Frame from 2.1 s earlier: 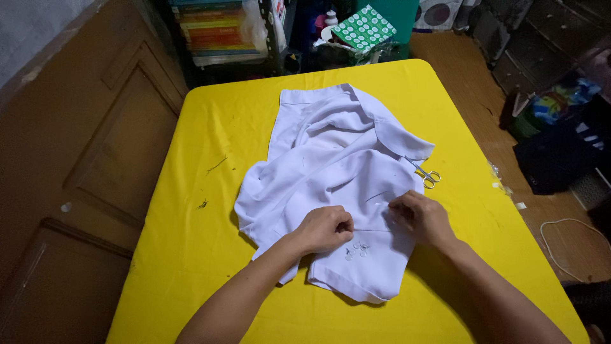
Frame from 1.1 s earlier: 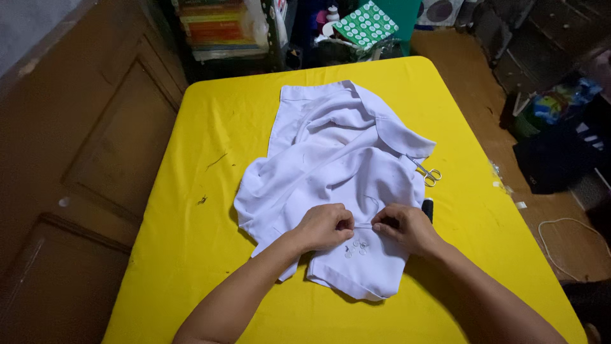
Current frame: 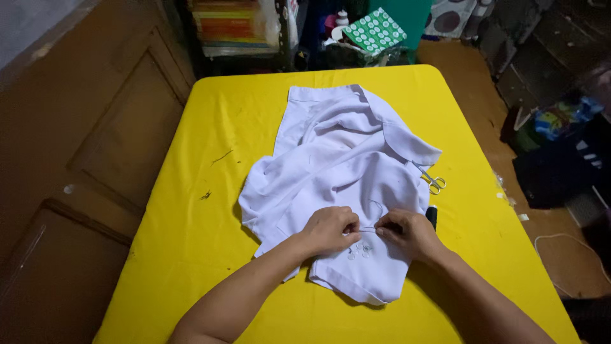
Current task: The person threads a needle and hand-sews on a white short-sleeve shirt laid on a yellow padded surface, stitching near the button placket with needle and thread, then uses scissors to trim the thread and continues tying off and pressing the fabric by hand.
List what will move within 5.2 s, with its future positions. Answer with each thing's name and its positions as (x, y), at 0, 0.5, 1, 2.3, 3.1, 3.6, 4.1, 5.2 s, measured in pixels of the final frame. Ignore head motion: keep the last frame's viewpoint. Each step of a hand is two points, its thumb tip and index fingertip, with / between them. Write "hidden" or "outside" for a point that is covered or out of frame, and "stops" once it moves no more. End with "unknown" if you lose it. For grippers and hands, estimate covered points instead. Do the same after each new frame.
sewing needle with black thread: (371, 228) (368, 231) (370, 233) (399, 203) (406, 197) (398, 200) (459, 170) (385, 207)
left hand: (358, 238)/(351, 233) (359, 238)/(351, 233) (352, 240)/(349, 232) (372, 226)/(377, 221) (391, 229)/(388, 215) (395, 216)/(396, 212) (348, 200)/(346, 198) (354, 251)/(356, 248)
right hand: (379, 233)/(380, 228) (377, 232)/(378, 227) (381, 236)/(380, 231) (406, 208)/(405, 197) (415, 202)/(417, 189) (405, 207)/(401, 200) (450, 180)/(446, 180) (389, 215)/(386, 215)

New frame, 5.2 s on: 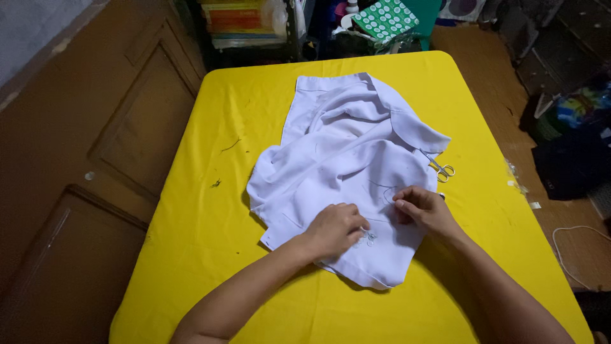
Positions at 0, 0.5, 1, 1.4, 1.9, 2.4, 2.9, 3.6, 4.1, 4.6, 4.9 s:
sewing needle with black thread: (394, 193) (391, 194) (378, 203) (386, 204) stops
left hand: (362, 235)/(364, 232) (371, 233)/(369, 232) (369, 216)/(366, 214) (373, 218)/(371, 217) (368, 209)/(366, 210) (284, 158)/(283, 156) (280, 154)/(280, 143) (354, 240)/(355, 238) (356, 227)/(356, 223) (352, 213)/(350, 209) (315, 174)/(316, 168)
right hand: (399, 201)/(395, 201) (395, 205)/(393, 203) (378, 232)/(377, 214) (375, 231)/(378, 221) (380, 221)/(381, 220) (379, 224)/(378, 219) (378, 222)/(376, 218) (379, 224)/(378, 221) (377, 227)/(376, 222) stops

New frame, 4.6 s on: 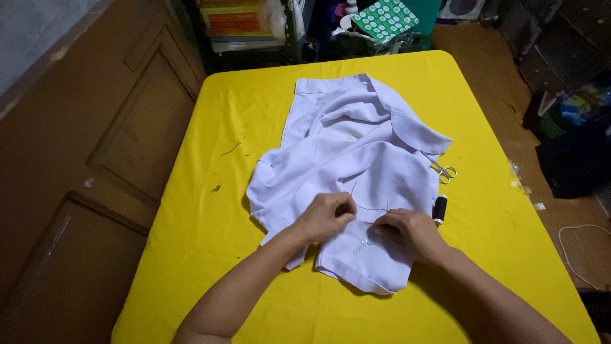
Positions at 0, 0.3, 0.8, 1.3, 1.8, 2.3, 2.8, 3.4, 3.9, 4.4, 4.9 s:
sewing needle with black thread: (387, 209) (388, 210) (397, 196) (385, 211) (382, 219) (380, 224) (378, 222) (377, 222) (377, 222) (377, 221) (380, 216)
left hand: (353, 217)/(351, 214) (315, 178)/(317, 173) (303, 165)/(303, 158) (346, 206)/(348, 202) (365, 241)/(371, 238) (363, 236)/(365, 235) stops
right hand: (375, 236)/(376, 230) (377, 234)/(377, 227) (405, 206)/(400, 200) (395, 221)/(388, 213) (393, 223)/(386, 216) (392, 224)/(389, 218) (392, 221)/(389, 216) (390, 223)/(388, 218) (389, 223)/(388, 217) (389, 222)/(387, 217) (394, 220)/(391, 214)

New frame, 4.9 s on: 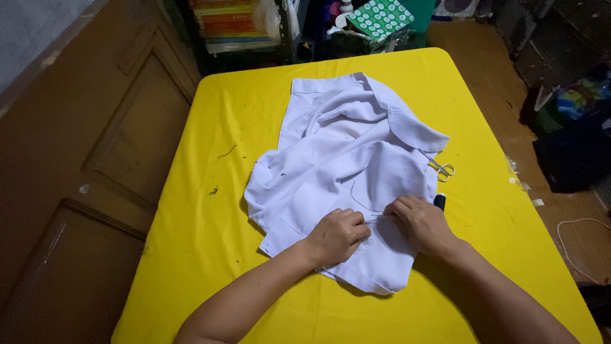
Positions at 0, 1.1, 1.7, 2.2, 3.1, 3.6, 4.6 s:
left hand: (362, 238)/(364, 237) (362, 237)/(367, 232) (362, 236)/(366, 234) (362, 238)/(366, 235) (358, 221)/(360, 217) (357, 217)/(355, 214) (353, 219)/(345, 219)

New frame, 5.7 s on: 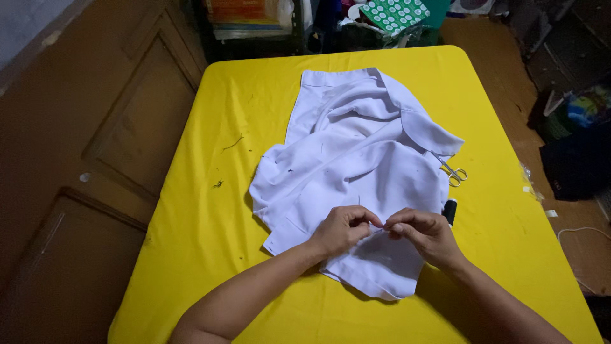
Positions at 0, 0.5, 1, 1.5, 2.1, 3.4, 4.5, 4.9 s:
sewing needle with black thread: (380, 227) (386, 221) (453, 177) (473, 174) (359, 180) (363, 185) (371, 181) (365, 182)
left hand: (366, 229)/(376, 227) (370, 233)/(375, 234) (353, 209)/(357, 210) (344, 200)/(351, 196) (354, 203)/(350, 175) (324, 181)/(322, 174) (333, 189)/(343, 185) (350, 204)/(349, 190)
right hand: (396, 227)/(389, 225) (404, 219)/(399, 217) (455, 187)/(447, 188) (477, 174)/(470, 172) (368, 195)/(362, 193) (367, 192)/(364, 196) (373, 189)/(370, 190) (370, 194)/(367, 193)

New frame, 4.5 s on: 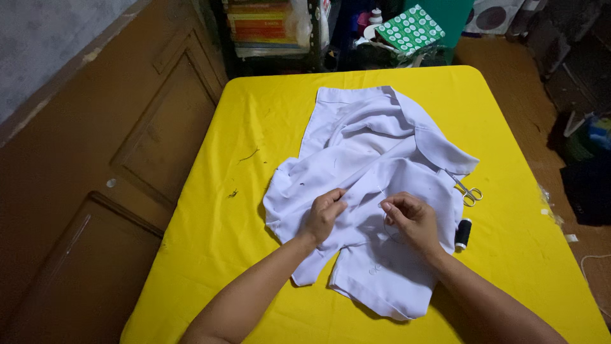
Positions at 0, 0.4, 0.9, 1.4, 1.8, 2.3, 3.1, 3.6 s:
sewing needle with black thread: (384, 198) (378, 199) (376, 202) (380, 197) (370, 204) (364, 218) (362, 224) (362, 224)
left hand: (345, 204)/(356, 200) (362, 220)/(361, 206) (366, 222)/(368, 213) (342, 201)/(333, 207) (336, 212)/(332, 207) (343, 213)/(340, 206) (354, 226)/(356, 224) (356, 227)/(356, 225)
right hand: (385, 206)/(383, 207) (382, 211)/(379, 210) (381, 212)/(378, 211) (383, 210)/(380, 208) (373, 217)/(373, 218) (366, 223)/(368, 225) stops

